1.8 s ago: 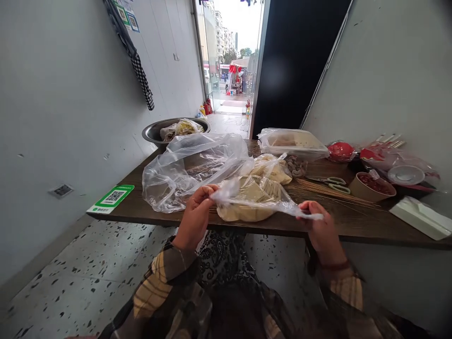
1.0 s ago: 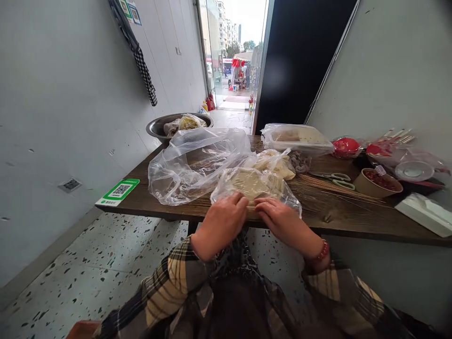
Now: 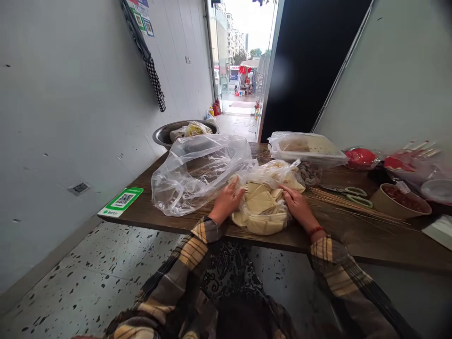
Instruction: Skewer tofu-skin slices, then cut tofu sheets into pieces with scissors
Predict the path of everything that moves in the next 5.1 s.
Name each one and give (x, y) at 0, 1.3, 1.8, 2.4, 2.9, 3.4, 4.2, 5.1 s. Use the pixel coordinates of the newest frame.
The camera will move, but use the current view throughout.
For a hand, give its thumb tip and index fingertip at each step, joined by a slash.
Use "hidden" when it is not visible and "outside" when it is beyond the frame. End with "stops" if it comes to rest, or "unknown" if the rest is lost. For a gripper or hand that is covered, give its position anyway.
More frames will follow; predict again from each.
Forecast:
scissors with pale green handles: (347, 193) (343, 190) (350, 186) (338, 231) (245, 289) (303, 277) (305, 277) (272, 278)
pale tofu sheet: hidden hidden hidden hidden hidden hidden (254, 178) (244, 202)
left hand: (243, 190)/(238, 178) (238, 184)/(236, 180) (237, 185)/(235, 180) (230, 185)/(230, 179) (216, 197)/(217, 189) (274, 205)/(271, 187) (246, 177)/(245, 167) (236, 205)/(242, 197)
right hand: (284, 192)/(276, 187) (343, 192)/(342, 188) (349, 189)/(350, 183) (345, 229)/(322, 213) (252, 271)/(234, 267) (313, 291)/(287, 255) (311, 284)/(285, 257) (279, 291)/(259, 261)

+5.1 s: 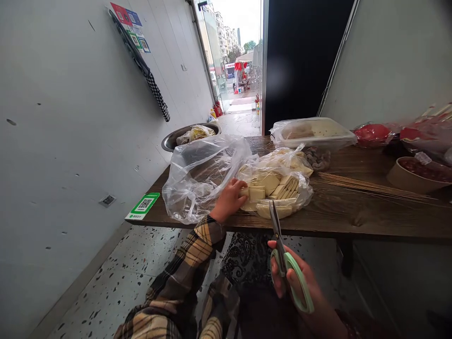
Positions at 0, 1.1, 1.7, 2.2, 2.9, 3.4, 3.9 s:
scissors with pale green handles: (282, 258) (269, 247) (239, 224) (230, 212) (218, 192) stops
pale tofu sheet: (251, 193) (248, 195) (211, 188) (207, 192) (203, 177) stops
left hand: (244, 197)/(248, 189) (245, 197)/(244, 198) (208, 189)/(211, 189) (205, 189)/(208, 191) (201, 174)/(203, 176) (205, 175)/(207, 177) (205, 175)/(207, 178)
right hand: (289, 268)/(269, 244) (264, 257)/(258, 234) (232, 238)/(231, 219) (221, 222)/(222, 210) (213, 194)/(213, 196) stops

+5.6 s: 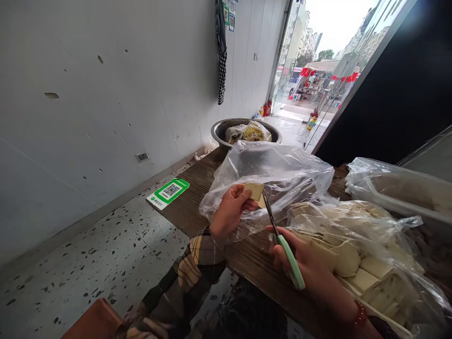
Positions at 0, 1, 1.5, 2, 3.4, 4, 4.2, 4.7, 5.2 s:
scissors with pale green handles: (280, 238) (273, 241) (275, 244) (279, 245) (275, 231) (270, 222) (270, 221) (278, 217) (283, 217)
pale tofu sheet: (254, 194) (261, 195) (262, 196) (263, 197) (264, 201) (259, 199) (257, 202) (261, 197) (261, 197)
left hand: (253, 191)/(248, 189) (256, 199)/(253, 199) (253, 198)/(251, 205) (254, 201)/(251, 206) (253, 201)/(252, 208) (250, 198)/(250, 204) (249, 196)/(248, 204) (252, 200)/(253, 189) (255, 206)/(257, 195)
right hand: (272, 245)/(266, 232) (265, 247)/(263, 237) (264, 253)/(265, 240) (269, 255)/(269, 240) (267, 240)/(266, 225) (264, 231)/(263, 219) (264, 229)/(262, 218) (272, 221)/(269, 215) (277, 222)/(271, 216)

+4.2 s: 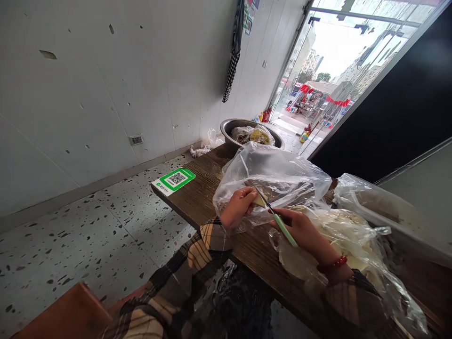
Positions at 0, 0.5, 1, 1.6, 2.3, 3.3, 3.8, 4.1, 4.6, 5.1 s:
scissors with pale green handles: (275, 216) (284, 212) (288, 213) (287, 216) (294, 223) (292, 241) (291, 238) (290, 237) (288, 235) (288, 234)
small square tofu piece: hidden hidden (250, 183) (251, 182) (266, 187) (267, 190) (268, 188) (270, 190) stops
left hand: (259, 192)/(256, 199) (259, 196)/(260, 186) (259, 202)/(261, 193) (262, 198)/(265, 190) (270, 189)/(263, 186) (271, 192)/(265, 188) (268, 191)/(261, 188) (271, 194)/(264, 190) stops
right hand: (270, 222)/(266, 213) (280, 215)/(274, 211) (284, 216)/(276, 212) (283, 222)/(273, 213) (292, 227)/(279, 216) (282, 251)/(278, 232) unknown

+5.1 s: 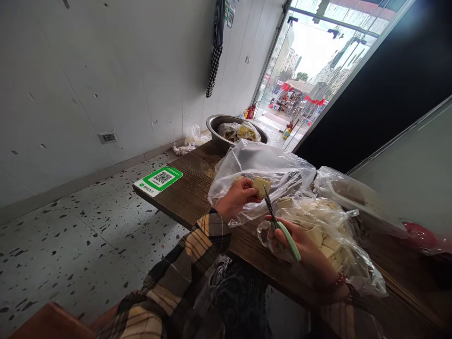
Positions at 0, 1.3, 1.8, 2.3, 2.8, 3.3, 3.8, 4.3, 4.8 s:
scissors with pale green handles: (277, 223) (282, 224) (279, 218) (275, 212) (273, 208) (275, 202) (309, 244) (339, 270) (340, 280)
small square tofu piece: (261, 186) (262, 189) (263, 190) (261, 190) (258, 188) (248, 186) (256, 187) stops
left hand: (262, 190)/(255, 187) (263, 186)/(259, 192) (263, 187)/(259, 193) (262, 187)/(258, 193) (258, 184)/(255, 190) (248, 180)/(247, 182) (246, 179)/(244, 170) (278, 215)/(280, 213) (279, 240)/(280, 226)
right hand: (274, 230)/(265, 221) (275, 231)/(269, 220) (272, 224)/(267, 217) (268, 219)/(264, 209) (267, 215)/(263, 206) (267, 206)/(264, 200) (303, 248)/(294, 231) (342, 275)/(319, 254) (346, 287)/(318, 262)

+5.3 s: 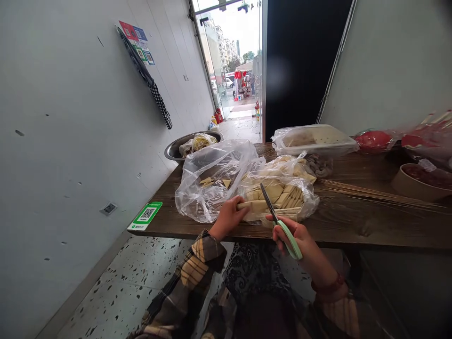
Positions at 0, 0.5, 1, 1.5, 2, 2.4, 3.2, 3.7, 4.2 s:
scissors with pale green handles: (278, 221) (273, 239) (271, 238) (271, 235) (274, 233) (273, 229) (268, 220) (235, 218) (227, 209)
pale tofu sheet: (252, 205) (242, 190) (246, 196) (248, 198) (250, 198) (250, 200) (232, 193) (213, 186) (210, 190)
left hand: (248, 208)/(245, 209) (238, 190)/(234, 190) (248, 194)/(243, 193) (252, 196)/(248, 197) (255, 196)/(250, 196) (257, 198)/(253, 197) (232, 192)/(230, 190) (209, 186)/(209, 185) (206, 190)/(204, 192)
right hand: (273, 226)/(266, 217) (268, 248)/(260, 233) (264, 245)/(256, 231) (265, 240)/(258, 227) (269, 238)/(262, 226) (267, 234)/(261, 222) (262, 223)/(257, 218) (228, 223)/(228, 219) (221, 212)/(222, 212)

